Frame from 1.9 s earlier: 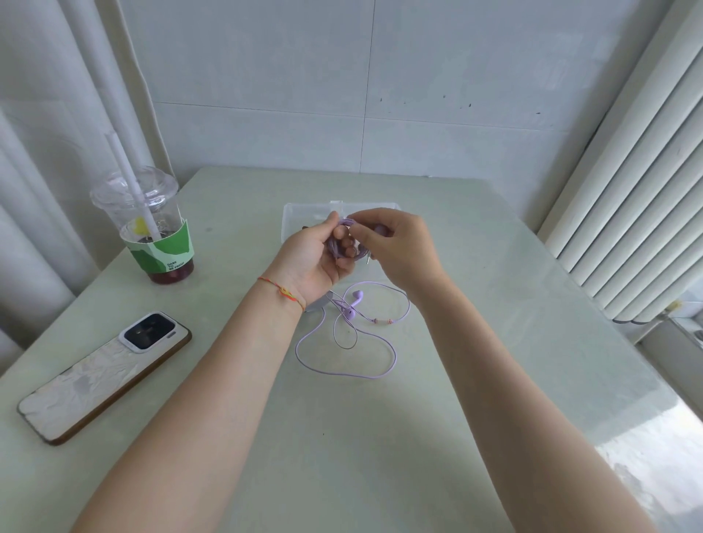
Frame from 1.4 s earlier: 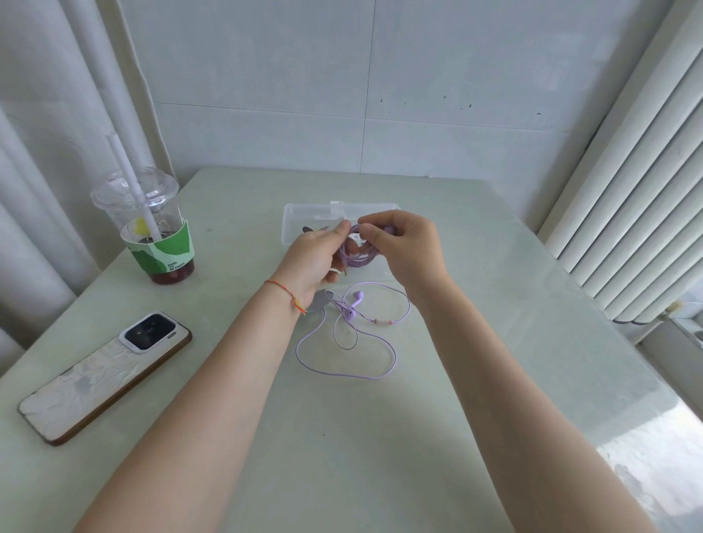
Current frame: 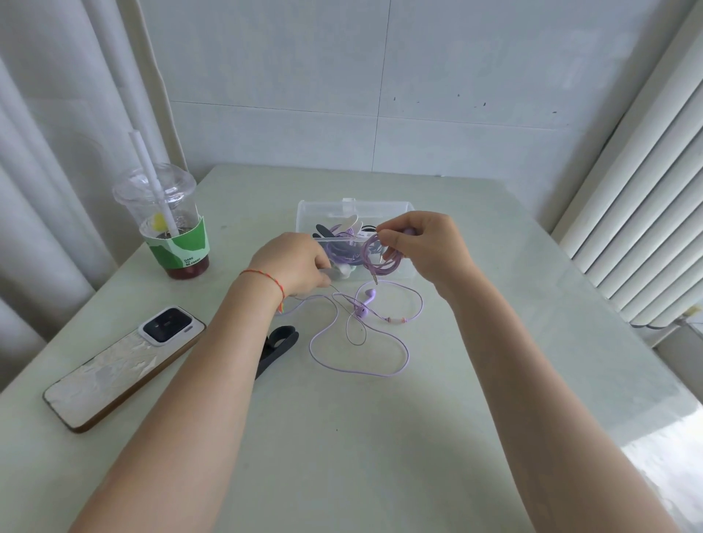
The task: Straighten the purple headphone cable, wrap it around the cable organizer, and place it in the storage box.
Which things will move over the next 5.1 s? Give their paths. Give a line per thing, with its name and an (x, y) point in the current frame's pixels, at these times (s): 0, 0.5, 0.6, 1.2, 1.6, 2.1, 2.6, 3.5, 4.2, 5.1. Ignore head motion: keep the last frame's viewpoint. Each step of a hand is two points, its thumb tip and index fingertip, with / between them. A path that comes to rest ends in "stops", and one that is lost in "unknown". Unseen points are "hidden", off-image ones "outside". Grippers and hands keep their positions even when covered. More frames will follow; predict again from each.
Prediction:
purple earphones: (380, 255) (387, 224) (382, 228) (398, 232) (398, 232) (393, 235) (406, 215) (376, 224) (379, 229) (375, 234)
gray cable organizer: hidden (353, 266) (352, 268) (374, 260) (377, 275) (379, 277) (371, 248) (365, 237) (368, 239) (371, 239)
left hand: (326, 275)/(320, 279) (373, 246)/(382, 247) (373, 246)/(383, 250) (368, 254)/(377, 238) (373, 274)/(393, 257) (395, 271)/(400, 260) (375, 247)/(369, 244) (370, 237)/(375, 224) (373, 237)/(381, 219) (366, 241)/(379, 235)
right hand: (383, 239)/(381, 234) (398, 209)/(391, 206) (392, 214)/(386, 212) (405, 220)/(400, 221) (404, 222)/(401, 222) (398, 226)/(392, 225) (410, 206)/(402, 206) (386, 204)/(384, 196) (383, 211)/(379, 208) (381, 212)/(375, 209)

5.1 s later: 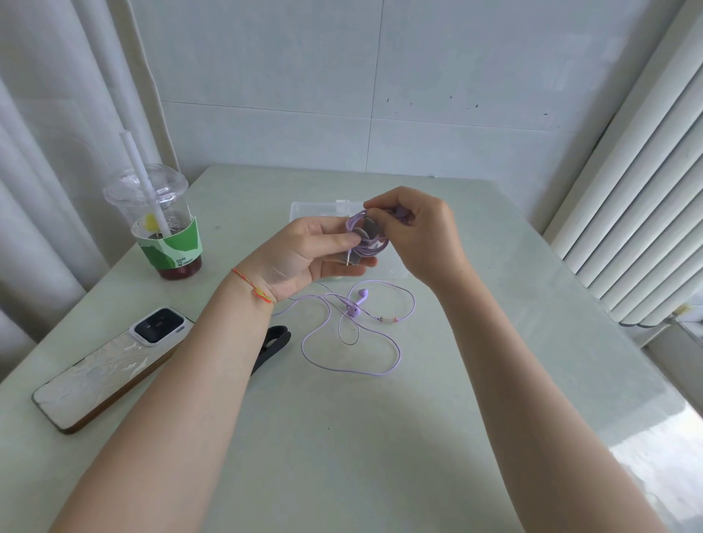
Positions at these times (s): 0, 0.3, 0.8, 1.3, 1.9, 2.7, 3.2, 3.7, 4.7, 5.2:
purple earphones: (367, 234) (370, 236) (373, 237) (380, 230) (375, 232) (359, 253) (362, 186) (332, 238) (342, 235) (342, 235)
gray cable organizer: (361, 240) (360, 243) (366, 241) (371, 231) (364, 227) (363, 239) (356, 174) (323, 225) (334, 220) (334, 220)
purple earphones: (353, 319) (353, 319) (353, 319) (353, 319) (353, 319) (353, 319) (353, 319) (353, 319) (351, 319) (359, 304)
left hand: (357, 241)/(371, 235) (364, 248)/(374, 224) (365, 253)/(368, 218) (353, 229)/(379, 222) (353, 231)/(367, 225) (345, 242)/(353, 227) (290, 217)/(304, 212) (289, 224)/(300, 223) (331, 301)/(339, 301) (357, 250)/(362, 256)
right hand: (373, 213)/(366, 209) (375, 215)/(371, 213) (377, 217)/(382, 219) (388, 213)/(390, 209) (396, 214)/(374, 204) (386, 238)/(378, 235) (391, 188)/(388, 187) (343, 217)/(355, 222) (369, 303)/(379, 313) (402, 224)/(395, 232)

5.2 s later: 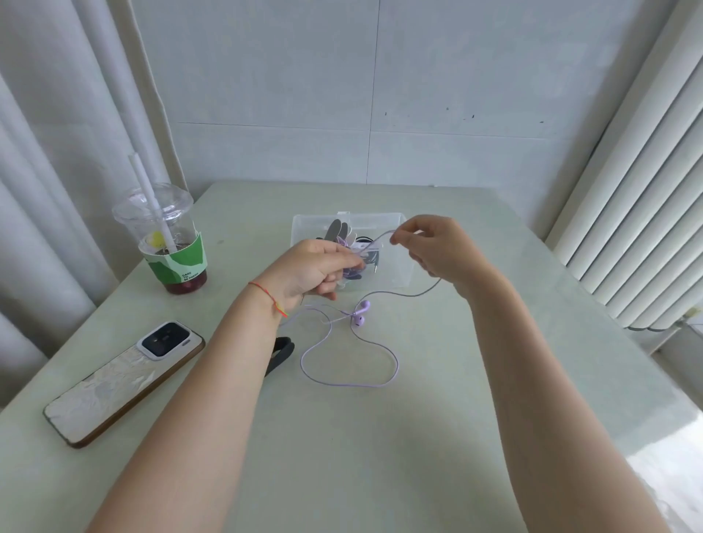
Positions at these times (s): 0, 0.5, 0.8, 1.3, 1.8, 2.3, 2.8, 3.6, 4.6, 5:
purple earphones: (360, 314) (369, 313) (353, 296) (366, 302) (350, 309) (324, 320) (331, 311) (348, 257) (347, 270) (333, 264)
left hand: (358, 262)/(362, 267) (361, 246)/(354, 266) (340, 224)/(353, 229) (358, 233)/(375, 233) (350, 240)/(363, 246) (370, 265)/(369, 286) (367, 264)/(370, 282) (344, 223)/(361, 222) (340, 246)/(354, 251) (331, 240)/(342, 243)
right hand: (401, 235)/(394, 243) (430, 236)/(420, 243) (456, 250)/(445, 255) (409, 246)/(401, 255) (433, 257)/(425, 263) (415, 235)/(392, 229) (378, 262)/(376, 266) (353, 272)/(355, 291) (373, 263)/(367, 279) (366, 273)/(359, 290)

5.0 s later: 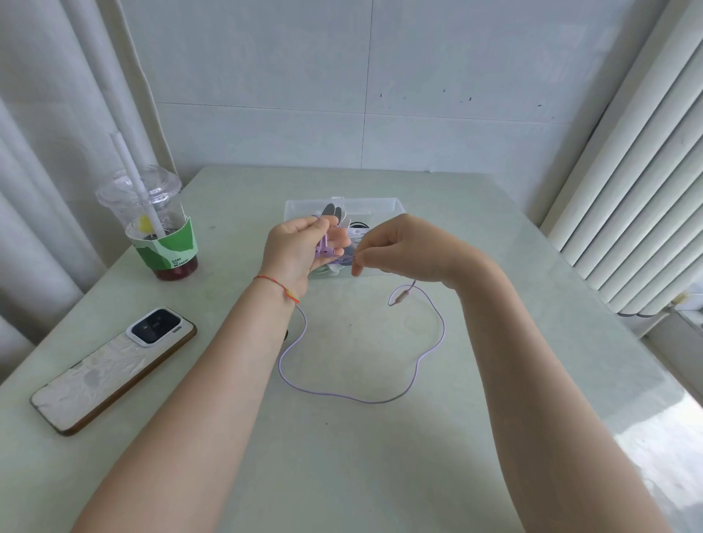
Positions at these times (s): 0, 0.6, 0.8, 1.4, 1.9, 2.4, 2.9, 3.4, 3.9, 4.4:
purple earphones: (326, 247) (336, 254) (347, 264) (354, 227) (339, 240) (353, 267) (344, 216) (337, 225) (355, 251) (352, 259)
left hand: (324, 223)/(336, 226) (330, 228)/(343, 234) (356, 235)/(366, 248) (347, 201)/(364, 193) (346, 218)/(356, 215) (369, 236)/(373, 257) (343, 205)/(362, 188) (334, 206)/(351, 195) (358, 242)/(378, 242) (362, 237)/(377, 251)
right hand: (360, 257)/(352, 274) (362, 255)/(357, 272) (376, 227)/(367, 240) (360, 248)/(361, 271) (354, 249)/(355, 268) (379, 221)/(373, 223) (359, 229)/(357, 248) (343, 255)/(348, 271) (374, 222)/(373, 243) (384, 216)/(376, 230)

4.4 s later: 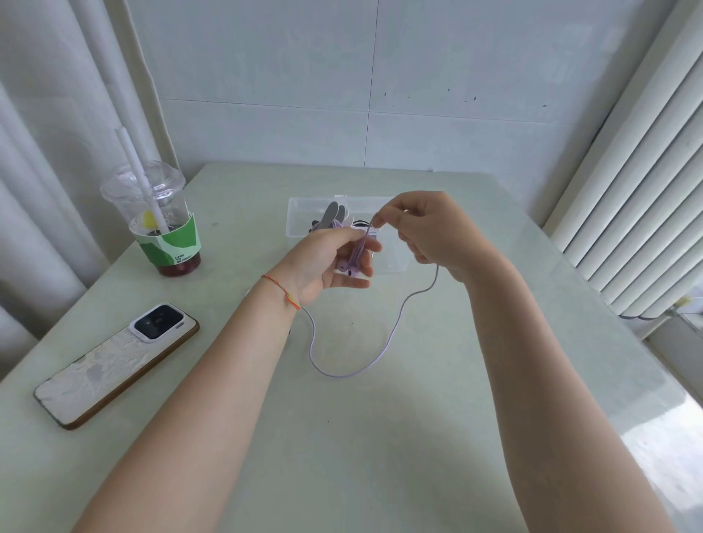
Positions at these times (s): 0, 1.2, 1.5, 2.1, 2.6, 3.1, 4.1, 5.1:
purple earphones: (355, 257) (355, 234) (363, 255) (362, 232) (344, 248) (346, 249) (354, 225) (347, 225)
left hand: (365, 235)/(380, 250) (364, 200)/(373, 220) (373, 219)/(385, 245) (359, 209)/(378, 212) (344, 221)/(352, 230) (352, 228)/(360, 237) (348, 204)/(367, 195) (336, 201)/(359, 198)
right hand: (388, 214)/(380, 229) (366, 239)/(365, 253) (376, 225)/(382, 230) (377, 228)/(380, 247) (379, 247)/(378, 260) (365, 245)/(365, 257) (361, 255)/(356, 274) (359, 249)/(356, 268)

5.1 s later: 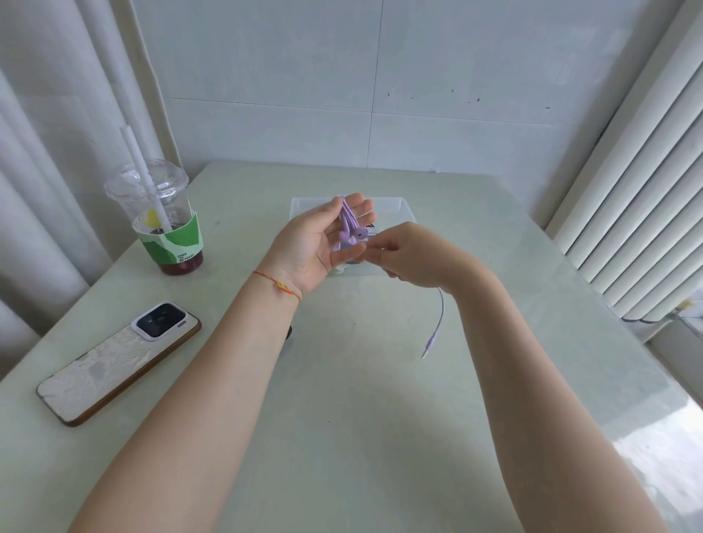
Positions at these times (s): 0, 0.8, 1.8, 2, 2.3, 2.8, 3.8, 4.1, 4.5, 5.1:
purple earphones: (350, 225) (345, 241) (363, 215) (354, 217) (356, 243) (358, 261) (365, 260) (337, 274) (328, 286) (376, 251)
black cable organizer: (290, 332) (290, 332) (290, 332) (290, 332) (290, 332) (290, 332) (290, 332) (290, 332) (290, 332) (354, 276)
left hand: (339, 201)/(363, 199) (352, 216)/(356, 225) (354, 203)/(376, 190) (347, 205)/(363, 190) (356, 231)/(374, 232) (371, 239)/(382, 252) (361, 247)/(367, 242) (335, 262)/(339, 258) (287, 341)/(276, 315) (357, 275)/(349, 255)
right hand: (361, 249)/(359, 269) (354, 259)/(362, 267) (371, 242)/(371, 261) (364, 254)/(360, 268) (374, 237)/(377, 249) (376, 242)/(371, 234) (369, 244)/(373, 242) (344, 260)/(349, 261) (343, 270)/(344, 272) (391, 248)/(391, 252)

